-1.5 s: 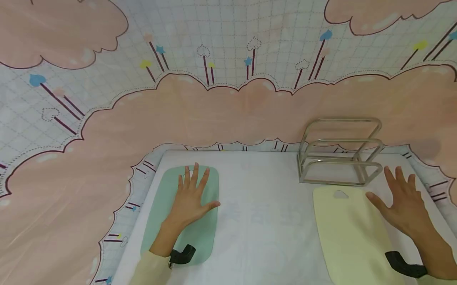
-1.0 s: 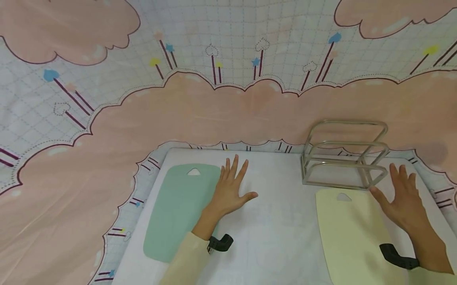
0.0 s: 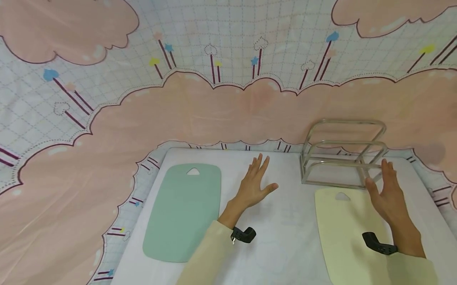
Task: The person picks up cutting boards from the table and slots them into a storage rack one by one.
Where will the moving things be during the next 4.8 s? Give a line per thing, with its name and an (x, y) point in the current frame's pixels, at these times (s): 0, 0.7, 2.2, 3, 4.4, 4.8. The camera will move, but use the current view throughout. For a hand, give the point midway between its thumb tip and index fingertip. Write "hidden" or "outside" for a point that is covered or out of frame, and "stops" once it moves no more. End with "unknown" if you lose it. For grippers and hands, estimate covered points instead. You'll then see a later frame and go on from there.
metal wire storage rack: (342, 154) (342, 154) (338, 152) (330, 152) (313, 154) (308, 154)
left hand: (268, 170) (290, 168) (309, 170) (302, 171) (288, 176) (283, 178)
right hand: (371, 169) (372, 170) (370, 168) (361, 168) (343, 168) unknown

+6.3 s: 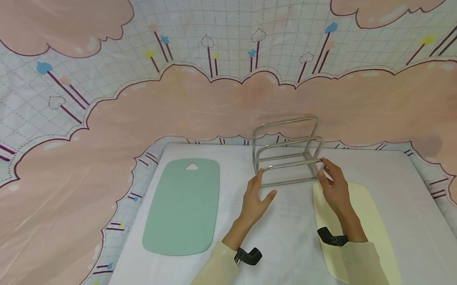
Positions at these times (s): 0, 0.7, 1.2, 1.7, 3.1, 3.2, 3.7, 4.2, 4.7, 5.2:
metal wire storage rack: (287, 151) (281, 153) (274, 154) (270, 155) stops
left hand: (264, 179) (259, 181) (252, 182) (244, 181) (215, 182) (207, 184) (173, 191) (155, 197) (155, 194) (158, 191)
right hand: (316, 165) (310, 166) (303, 167) (295, 173) (280, 188) (271, 191) (224, 213) (213, 219) (209, 219) (208, 214)

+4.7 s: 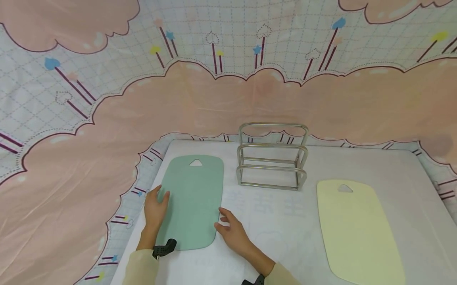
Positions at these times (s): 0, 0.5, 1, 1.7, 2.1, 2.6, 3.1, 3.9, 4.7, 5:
green cutting board: (187, 202) (187, 202) (188, 202) (188, 200) (186, 200) (186, 196) (186, 193) (183, 177) (181, 169) (180, 168)
left hand: (159, 189) (162, 187) (160, 184) (158, 181) (154, 177) (150, 175) (147, 173) (141, 168) stops
right hand: (212, 215) (211, 210) (213, 206) (217, 201) (219, 195) (218, 188) (218, 184) (215, 178) stops

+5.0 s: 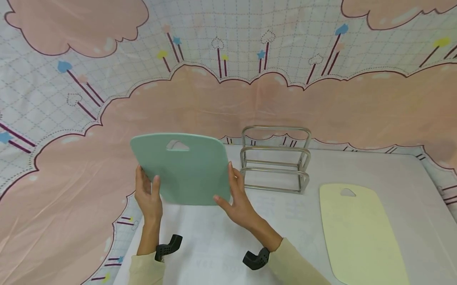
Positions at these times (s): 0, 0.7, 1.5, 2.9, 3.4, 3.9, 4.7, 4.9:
green cutting board: (185, 169) (185, 169) (182, 166) (203, 134) (212, 134) (220, 131) (237, 128) (241, 127)
left hand: (145, 168) (147, 173) (141, 176) (164, 144) (174, 144) (182, 141) (197, 141) (200, 140)
right hand: (218, 180) (220, 171) (217, 162) (239, 134) (247, 133) (256, 132) (274, 129) (277, 129)

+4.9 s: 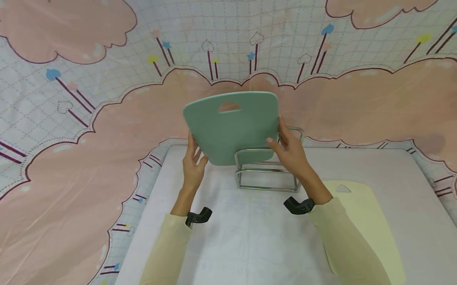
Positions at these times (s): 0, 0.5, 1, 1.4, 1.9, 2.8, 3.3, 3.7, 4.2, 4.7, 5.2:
green cutting board: (234, 128) (244, 127) (253, 125) (258, 126) (265, 128) (270, 130) (272, 130) (274, 129) (273, 127) stops
left hand: (194, 143) (203, 141) (211, 138) (216, 138) (221, 138) (226, 139) (229, 138) (230, 136) (231, 132) stops
right hand: (270, 128) (280, 126) (288, 125) (293, 126) (299, 129) unknown

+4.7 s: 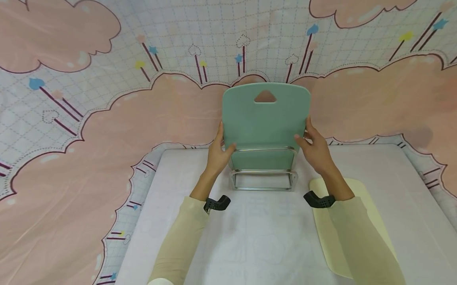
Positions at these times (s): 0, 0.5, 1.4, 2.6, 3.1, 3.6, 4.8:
left hand: (223, 133) (222, 133) (222, 134) (239, 172) (269, 199) (282, 208) (308, 215)
right hand: (297, 126) (297, 124) (297, 125) (336, 178) (348, 199) (368, 209) (372, 207)

